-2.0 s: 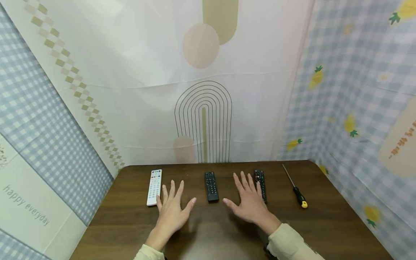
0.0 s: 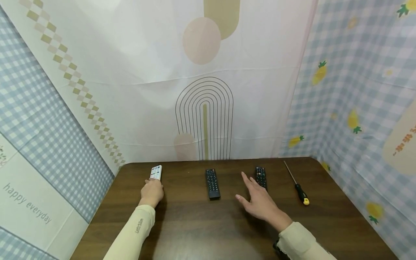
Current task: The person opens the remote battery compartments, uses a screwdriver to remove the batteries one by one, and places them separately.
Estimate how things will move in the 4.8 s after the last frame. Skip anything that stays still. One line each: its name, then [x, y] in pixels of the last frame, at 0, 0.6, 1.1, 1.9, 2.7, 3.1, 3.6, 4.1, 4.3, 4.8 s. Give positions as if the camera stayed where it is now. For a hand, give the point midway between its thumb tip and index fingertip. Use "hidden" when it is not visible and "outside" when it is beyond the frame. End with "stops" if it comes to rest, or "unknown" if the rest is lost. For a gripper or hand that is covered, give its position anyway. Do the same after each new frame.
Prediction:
white remote control: [155, 182] [154, 181] [157, 185] [169, 192] [178, 192] [190, 194] [198, 196] stops
white battery cover: hidden hidden [158, 199] [171, 207] [182, 206] [193, 209] [200, 211] stops
left hand: [157, 182] [156, 185] [159, 183] [171, 189] [181, 190] [193, 191] [201, 192] stops
right hand: [241, 184] [240, 185] [239, 184] [239, 186] [227, 189] [214, 197] [206, 203] [205, 205] stops

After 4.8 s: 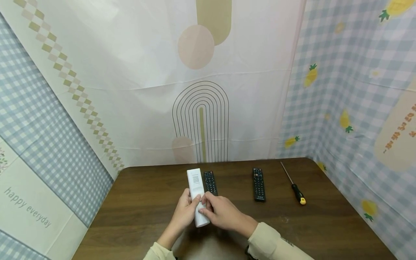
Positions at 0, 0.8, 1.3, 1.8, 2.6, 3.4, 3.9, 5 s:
white remote control: [198, 197] [196, 196] [198, 198] [201, 199] [204, 200] [203, 200] [195, 202] [170, 197]
white battery cover: [200, 213] [199, 212] [200, 214] [204, 215] [207, 215] [207, 215] [217, 208] [227, 208]
left hand: [201, 194] [200, 193] [203, 194] [204, 195] [208, 197] [206, 197] [197, 198] [173, 195]
right hand: [203, 208] [200, 205] [201, 207] [202, 206] [207, 206] [206, 206] [217, 200] [227, 201]

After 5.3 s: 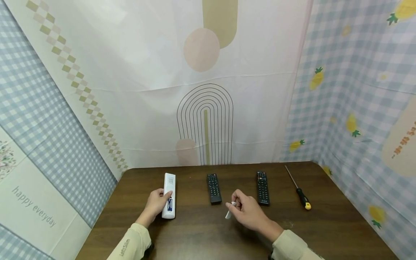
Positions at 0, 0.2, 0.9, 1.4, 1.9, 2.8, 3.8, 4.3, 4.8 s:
white battery cover: [230, 211] [230, 211] [228, 211] [226, 210] [226, 211] [216, 207] [204, 211] [191, 217] [186, 214]
right hand: [230, 204] [230, 203] [229, 204] [227, 204] [226, 204] [219, 205] [204, 211] [194, 221] [190, 222]

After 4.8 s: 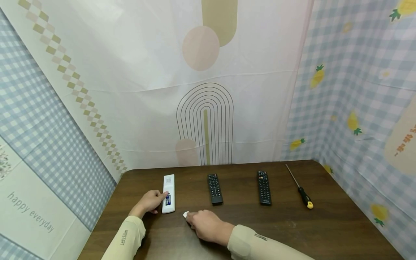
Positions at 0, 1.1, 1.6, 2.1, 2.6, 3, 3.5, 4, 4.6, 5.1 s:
white battery cover: [187, 216] [184, 199] stops
left hand: [166, 197] [167, 197] [167, 197] [169, 197] [167, 197] [166, 200] [175, 205] [179, 207] [194, 207] [210, 184]
right hand: [191, 224] [187, 206] [186, 205] [185, 206] [196, 213] [228, 201] [247, 196] [247, 197] [251, 197] [252, 198]

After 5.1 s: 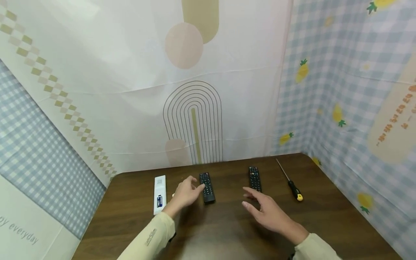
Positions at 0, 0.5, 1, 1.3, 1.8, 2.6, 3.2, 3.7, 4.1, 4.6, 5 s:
shorter black remote control: [207, 188] [207, 188] [208, 188] [206, 186] [202, 181] [194, 185] [202, 183] [209, 184] stops
left hand: [202, 183] [207, 180] [211, 183] [210, 182] [205, 173] [198, 175] [207, 171] [214, 174] [214, 175] [207, 176] [190, 186]
right hand: [243, 194] [241, 194] [239, 195] [240, 195] [236, 194] [236, 195] [238, 196] [240, 196] [240, 195] [240, 194] [253, 191]

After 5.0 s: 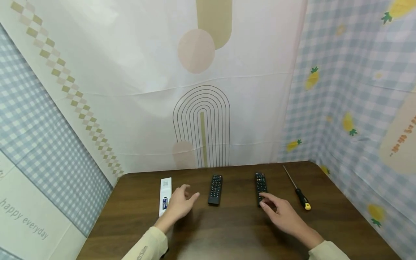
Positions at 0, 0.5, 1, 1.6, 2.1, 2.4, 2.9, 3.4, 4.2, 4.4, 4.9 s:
black and yellow screwdriver: [297, 189] [297, 189] [297, 189] [296, 190] [283, 188] [274, 186] [249, 201] [236, 214] stops
left hand: [196, 189] [175, 193] [165, 192] [158, 196] [159, 197] [162, 198] [168, 199] [187, 202] [191, 210] stops
right hand: [260, 197] [270, 197] [294, 190] [301, 192] unknown

